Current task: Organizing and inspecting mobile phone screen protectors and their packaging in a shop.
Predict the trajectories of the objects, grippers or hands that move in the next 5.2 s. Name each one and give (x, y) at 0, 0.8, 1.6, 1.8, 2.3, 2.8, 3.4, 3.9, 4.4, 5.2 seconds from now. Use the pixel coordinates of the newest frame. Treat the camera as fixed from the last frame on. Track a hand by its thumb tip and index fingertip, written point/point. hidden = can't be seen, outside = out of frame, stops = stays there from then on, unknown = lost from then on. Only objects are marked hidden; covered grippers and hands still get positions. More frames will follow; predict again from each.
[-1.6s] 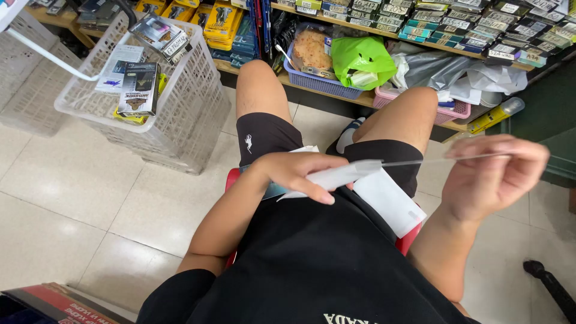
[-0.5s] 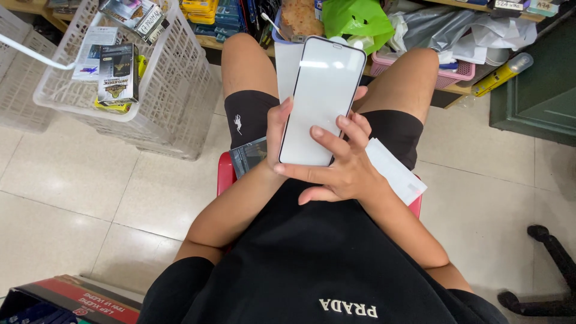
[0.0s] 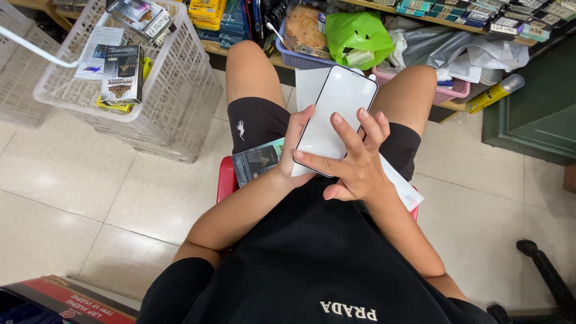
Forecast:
black-bordered clear screen protector: (335, 121) (354, 132) (387, 156) (471, 142) (414, 135) (352, 143) (371, 137) (362, 133) (365, 156) hidden
white translucent sleeve: (309, 95) (330, 109) (349, 147) (342, 149) (334, 142) (349, 142) (372, 137) (367, 134) (373, 157) hidden
silver anti-static screen protector box: (261, 162) (261, 162) (261, 162) (261, 162) (261, 162) (261, 162) (299, 151) (302, 141) (301, 142) (315, 150)
left hand: (306, 107)/(348, 105) (328, 116)/(369, 130) (344, 152)/(346, 148) (333, 152)/(333, 144) (340, 137)/(342, 121) (342, 138)/(342, 130) (322, 158)/(318, 142) (309, 170)/(304, 110) (302, 162)/(304, 121) (320, 180)/(319, 118)
right hand: (326, 199)/(299, 153) (380, 149)/(350, 100) (407, 152)/(423, 136) (522, 149)/(557, 137) (444, 132)/(500, 118) (386, 146)/(389, 121) (407, 138)/(411, 139) (396, 148)/(409, 154) (402, 173)/(423, 177) (378, 168)/(381, 138)

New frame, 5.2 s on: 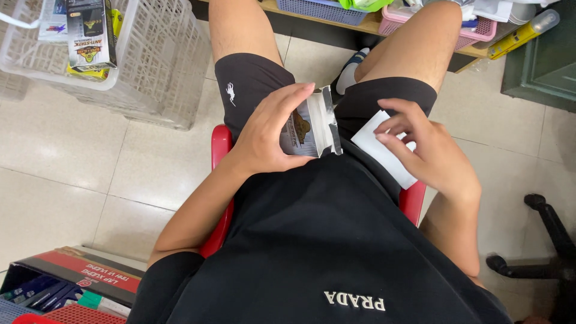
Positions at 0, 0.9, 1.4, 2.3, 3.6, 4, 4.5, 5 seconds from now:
clear screen protector with red tab: hidden hidden hidden (322, 180) (340, 160) (294, 127) (280, 116) (307, 137)
white translucent sleeve: (383, 148) (400, 137) (349, 107) (315, 182) (313, 144) (265, 105) (252, 101) (288, 109)
silver anti-static screen protector box: (306, 126) (274, 125) (230, 136) stops
left hand: (315, 155)/(311, 85) (312, 137)/(317, 94) (369, 166)/(344, 75) (338, 161)/(352, 180) (317, 177)/(353, 133) (261, 125)/(313, 122) (248, 114)/(298, 99) (286, 129)/(324, 145)
right hand: (380, 139)/(384, 104) (393, 109)/(397, 102) (382, 58)/(386, 40) (372, 141)/(361, 142) (378, 114)/(383, 108) (314, 145)/(322, 103) (285, 204)/(259, 160) (316, 140)/(293, 75)

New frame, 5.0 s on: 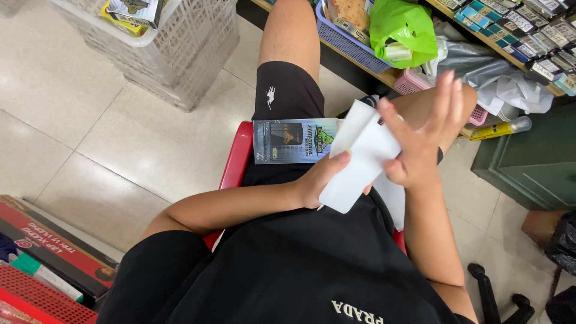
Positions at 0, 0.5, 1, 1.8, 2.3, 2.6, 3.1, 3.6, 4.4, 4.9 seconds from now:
clear screen protector with red tab: (360, 164) (382, 165) (461, 192) (372, 163) (400, 148) (413, 143) (427, 190) (392, 185) (392, 179) hidden
white translucent sleeve: (349, 133) (360, 167) (359, 171) (365, 163) (400, 148) (413, 143) (429, 190) (396, 187) (401, 183) hidden
silver anti-static screen protector box: (295, 141) (295, 141) (295, 141) (295, 141) (325, 148) (317, 145) (366, 155) (360, 155) (380, 168) (400, 169)
left hand: (346, 152)/(370, 176) (356, 165)/(366, 148) (338, 162)/(351, 160) (360, 165)/(359, 154) (356, 153)/(360, 128) (323, 173)/(345, 124) (358, 169)/(379, 128) (354, 170)/(356, 142) (356, 186)/(398, 144) (359, 188)/(390, 126)
right hand: (389, 173)/(373, 106) (397, 162)/(402, 156) (538, 208)/(537, 195) (421, 166)/(437, 167) (412, 159)/(426, 149) (436, 156)/(455, 146) (444, 213)/(442, 223) (415, 207)/(441, 198) (403, 208)/(431, 186) (413, 183)/(423, 150)

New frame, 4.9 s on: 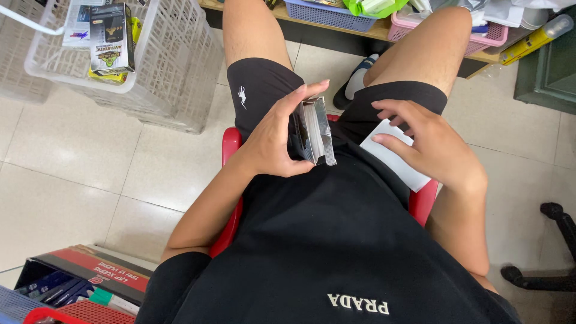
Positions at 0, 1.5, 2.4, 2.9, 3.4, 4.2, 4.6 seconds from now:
white translucent sleeve: (394, 156) (315, 161) (321, 156) (313, 146) (291, 90) (305, 107) (316, 104)
dark privacy screen protector: hidden hidden (395, 129) (345, 146) (313, 107) (327, 130) (327, 129)
silver anti-static screen protector box: (311, 131) (258, 135) stops
left hand: (319, 159)/(306, 89) (312, 187)/(345, 127) (310, 184)/(341, 160) (303, 163)/(351, 145) (286, 110)/(324, 121) (305, 121)/(342, 140) (307, 126)/(331, 157)
right hand: (374, 139)/(378, 103) (334, 165)/(335, 154) (460, 102)/(464, 101) (376, 101)/(378, 97) (321, 172)/(317, 140) (348, 139)/(322, 105) (348, 115)/(348, 77)

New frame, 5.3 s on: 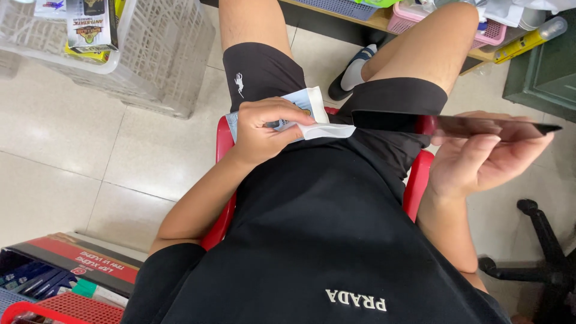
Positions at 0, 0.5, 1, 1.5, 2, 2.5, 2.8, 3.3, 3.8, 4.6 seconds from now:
white translucent sleeve: (322, 131) (314, 128) (320, 135) (314, 136) (328, 124) (341, 123) (396, 88) (418, 130) (368, 132) hidden
dark privacy screen protector: (450, 126) (387, 115) (378, 114) (341, 121) (359, 116) (344, 123) (396, 88) (418, 130) (368, 132) hidden
silver anti-static screen protector box: (284, 110) (284, 110) (284, 110) (284, 110) (284, 110) (284, 110) (285, 121) (308, 122) (306, 122) (313, 124)
left hand: (304, 126)/(308, 118) (312, 127)/(311, 107) (314, 128)/(320, 113) (316, 125)/(320, 113) (322, 128)/(320, 117) (336, 144)/(334, 114) (310, 146)/(312, 97) (321, 141)/(306, 99) (322, 137)/(307, 77) (325, 143)/(315, 87)
right hand: (486, 135)/(529, 117) (417, 120)/(446, 107) (416, 113)/(460, 100) (364, 133)/(371, 110) (392, 122)/(405, 108) (351, 131)/(379, 95) (422, 100)/(436, 97) (440, 140)/(469, 131) (386, 151)/(420, 154) (326, 149)/(326, 125)

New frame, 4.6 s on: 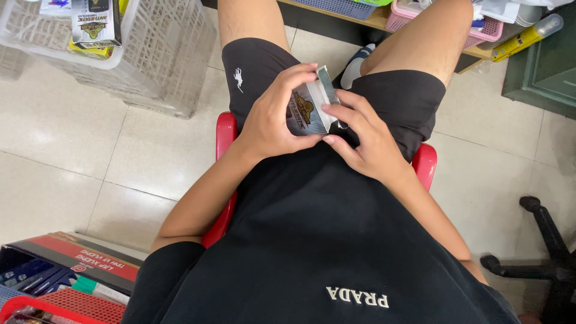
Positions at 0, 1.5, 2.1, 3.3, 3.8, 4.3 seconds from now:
silver anti-static screen protector box: (311, 106) (312, 107) (313, 108) (335, 34) outside outside
left hand: (324, 133)/(313, 76) (331, 137)/(317, 115) (329, 139)/(321, 106) (306, 74)/(279, 50) outside outside
right hand: (326, 139)/(325, 115) (329, 139)/(331, 105) (330, 137)/(329, 106) (341, 61)/(368, 36) outside outside

